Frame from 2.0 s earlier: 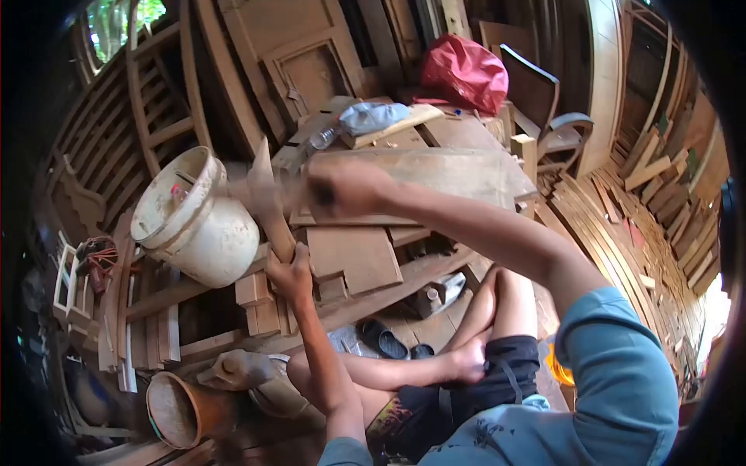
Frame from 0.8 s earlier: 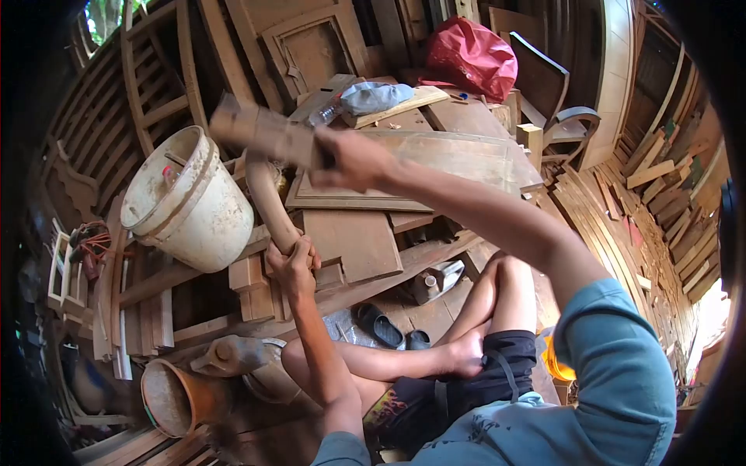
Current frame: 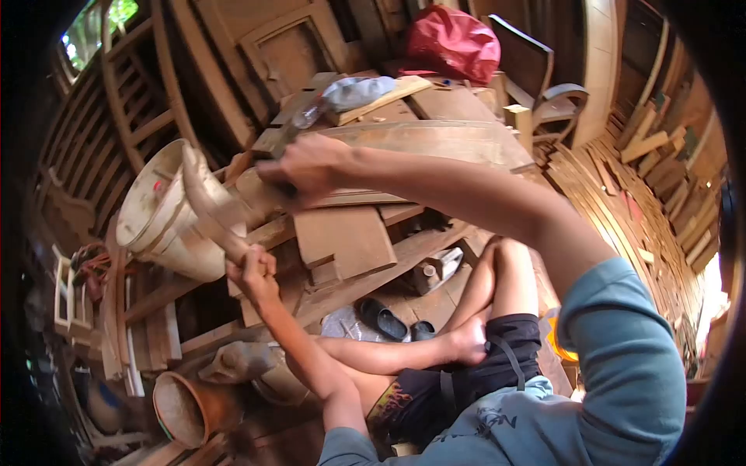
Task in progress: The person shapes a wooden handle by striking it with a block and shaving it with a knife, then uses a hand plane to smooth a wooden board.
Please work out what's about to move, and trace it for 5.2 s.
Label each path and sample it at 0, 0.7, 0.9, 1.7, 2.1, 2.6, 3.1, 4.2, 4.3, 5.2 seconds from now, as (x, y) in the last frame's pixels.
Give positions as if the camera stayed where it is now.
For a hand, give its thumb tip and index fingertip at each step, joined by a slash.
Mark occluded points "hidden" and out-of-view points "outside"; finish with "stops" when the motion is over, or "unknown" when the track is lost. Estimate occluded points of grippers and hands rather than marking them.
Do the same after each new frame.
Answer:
curved pointed wooden handle: (210, 217) (173, 229) (174, 227) (196, 223) (212, 206) (221, 204) (228, 204) (368, 170) (373, 169) (402, 173)
long dark wooden sanding block: (254, 200) (175, 175) (172, 164) (218, 190) (247, 220) (225, 139) (231, 164) (443, 162) (447, 163) (465, 166)
left hand: (254, 246)/(245, 242) (220, 259)/(217, 252) (225, 266)/(217, 256) (238, 256)/(233, 250) (257, 246)/(249, 244) (261, 238)/(250, 238) (268, 236)/(258, 237) (382, 213)/(377, 213) (384, 212)/(378, 213) (413, 214)/(408, 212)
right hand: (291, 203)/(278, 172) (217, 203)/(213, 168) (213, 193)/(206, 155) (271, 197)/(248, 168) (296, 209)/(283, 180) (264, 178)/(266, 142) (277, 197)/(275, 157) (453, 182)/(462, 162) (449, 179)/(461, 149) (429, 166)/(408, 131)

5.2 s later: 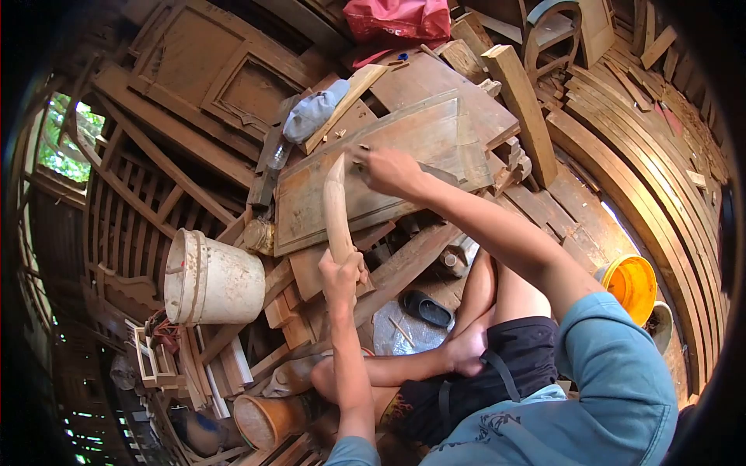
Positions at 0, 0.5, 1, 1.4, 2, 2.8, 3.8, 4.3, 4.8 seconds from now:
curved pointed wooden handle: (336, 216) (300, 252) (293, 251) (302, 272) (323, 265) (288, 250) (280, 255) (271, 256) (244, 266)
long dark wooden sanding block: (422, 172) (422, 172) (422, 172) (422, 172) (422, 172) (385, 176) (233, 255) (247, 260) (256, 293)
left hand: (358, 253)/(354, 251) (326, 278)/(324, 278) (314, 288)/(310, 281) (318, 308)/(317, 289) (331, 300)/(332, 283) (303, 278)/(298, 257) (300, 273)/(297, 270) (294, 285)/(280, 278) (270, 291)/(272, 291)
right hand: (374, 187)/(338, 160) (316, 228)/(273, 215) (309, 222)/(305, 200) (305, 233)/(295, 222) (303, 228)/(315, 221) (429, 193)/(408, 157) (286, 240)/(255, 241) (295, 250)/(279, 244) (300, 264)/(275, 269)

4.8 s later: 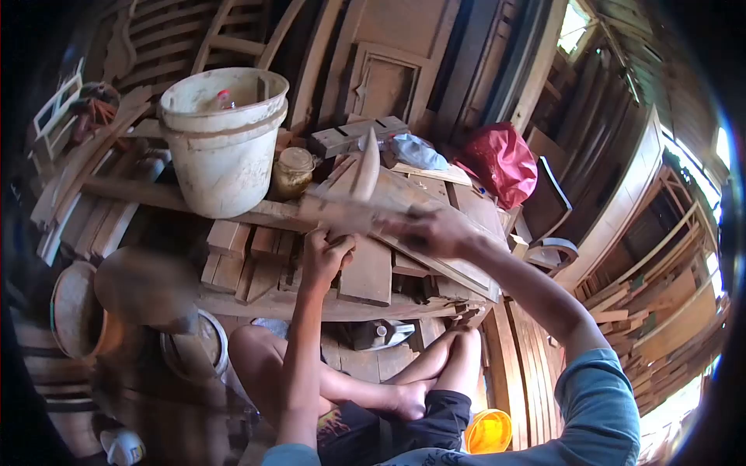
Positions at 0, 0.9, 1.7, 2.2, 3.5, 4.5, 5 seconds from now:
curved pointed wooden handle: (362, 186) (363, 215) (359, 209) (357, 214) (345, 182) (324, 158) (388, 103)
long dark wooden sanding block: (367, 218) (398, 188) (376, 220) (391, 175) (377, 125) (397, 136) (523, 216)
left hand: (355, 228)/(354, 229) (363, 249)/(359, 251) (354, 251)/(346, 232) (354, 245)/(343, 228) (343, 222)/(342, 221) (298, 188)/(330, 191) (392, 129)/(364, 138)
right hand: (410, 240)/(387, 220) (409, 219)/(402, 199) (397, 221)/(391, 200) (403, 222)/(400, 200) (396, 178)/(382, 143) (424, 197)/(417, 145) (513, 247)/(516, 226)

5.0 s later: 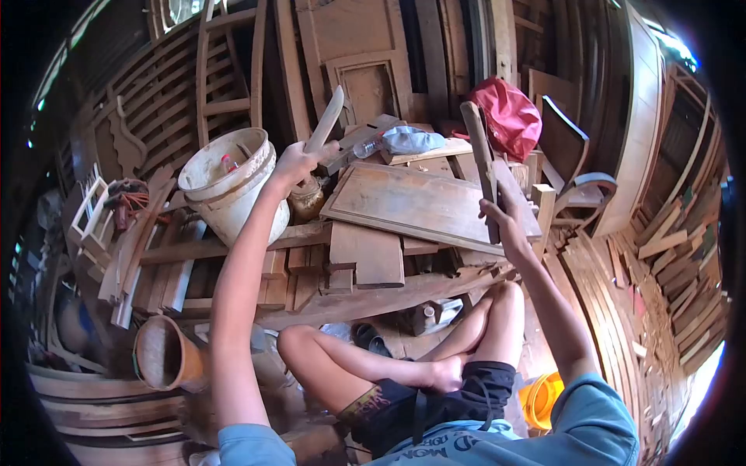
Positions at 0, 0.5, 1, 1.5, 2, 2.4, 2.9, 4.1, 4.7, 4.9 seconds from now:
curved pointed wooden handle: (323, 127) (366, 127) (406, 229) (431, 233) (427, 230) (420, 228) (429, 232) (417, 239) (421, 235) (420, 232)
long dark wooden sanding block: (485, 169) (362, 169) (430, 223) (463, 234) (467, 246) (461, 230) (464, 240) (447, 234) (453, 220) (447, 220)
left hand: (332, 146)/(320, 159) (359, 174)/(356, 176) (400, 239)/(392, 233) (428, 248)/(420, 241) (420, 248)/(411, 238) (411, 243)/(402, 230) (420, 246)/(407, 241) (419, 249)/(395, 245) (415, 246)/(398, 238) (414, 247)/(397, 240)
right hand: (480, 202)/(487, 180) (397, 205)/(368, 171) (443, 252)/(437, 222) (459, 260)/(468, 239) (458, 269)/(458, 271) (447, 250)/(455, 231) (449, 258)/(461, 238) (438, 255)/(447, 233) (444, 248)/(455, 225) (439, 250)/(449, 226)

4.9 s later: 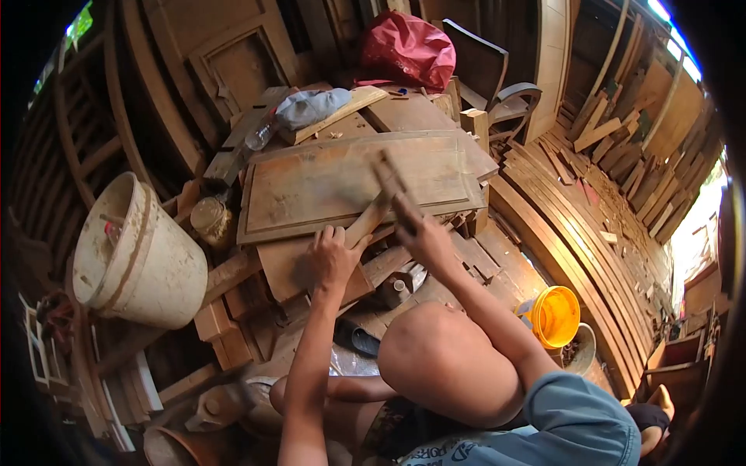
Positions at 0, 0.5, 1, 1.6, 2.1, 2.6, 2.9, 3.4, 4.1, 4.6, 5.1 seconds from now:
curved pointed wooden handle: (367, 219) (362, 218) (362, 214) (345, 223) (372, 207) (359, 210) (359, 208) (362, 202) (355, 210) (355, 218) hidden
long dark wooden sanding block: (396, 193) (395, 189) (395, 185) (374, 226) (419, 196) (385, 204) (391, 185) (411, 195) (385, 221) (384, 225) (395, 226)
left hand: (366, 240)/(343, 239) (360, 237)/(339, 236) (360, 239)/(343, 238) (346, 236)/(342, 232) (353, 234)/(341, 214) (352, 229)/(340, 225) (352, 228)/(339, 223) (352, 228)/(338, 224) (352, 228)/(337, 224) (362, 232)/(353, 224) (377, 238)/(367, 229)
right hand: (400, 233)/(401, 199) (394, 233)/(399, 213) (396, 225)/(400, 191) (395, 264)/(385, 234) (419, 245)/(435, 201) (400, 244)/(392, 208) (396, 233)/(390, 195) (414, 242)/(425, 200) (394, 268)/(396, 226) (395, 271)/(390, 225) (388, 277)/(393, 225)

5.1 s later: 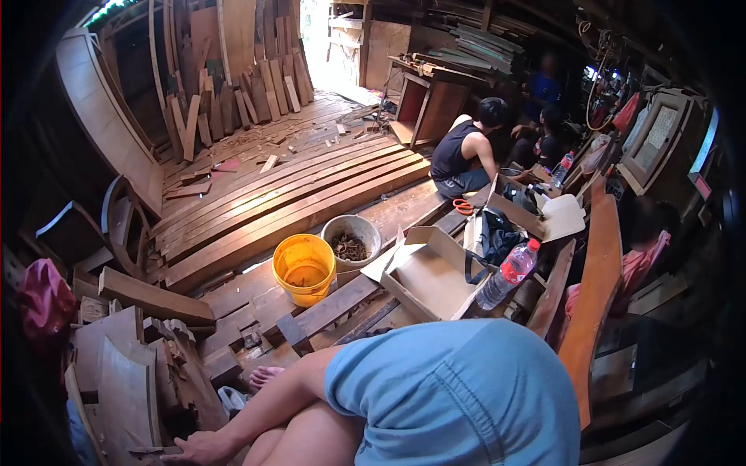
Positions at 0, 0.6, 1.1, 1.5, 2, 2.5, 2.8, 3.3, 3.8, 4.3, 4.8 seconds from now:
long dark wooden sanding block: (161, 453) (164, 458) (163, 457) (163, 458) (162, 457) (161, 458) (162, 458) (163, 462) (143, 451) (160, 458) (130, 434)
left hand: (174, 465)/outside outside outside outside outside outside outside outside outside outside outside
right hand: outside/(160, 454) outside/(161, 456) (202, 465)/(161, 456) outside/(162, 457) (200, 465)/(162, 458) (201, 465)/(163, 458) outside/(163, 458) outside/(158, 460) (176, 464)/(139, 448) (189, 459)/(152, 453) (174, 451)/(143, 445)

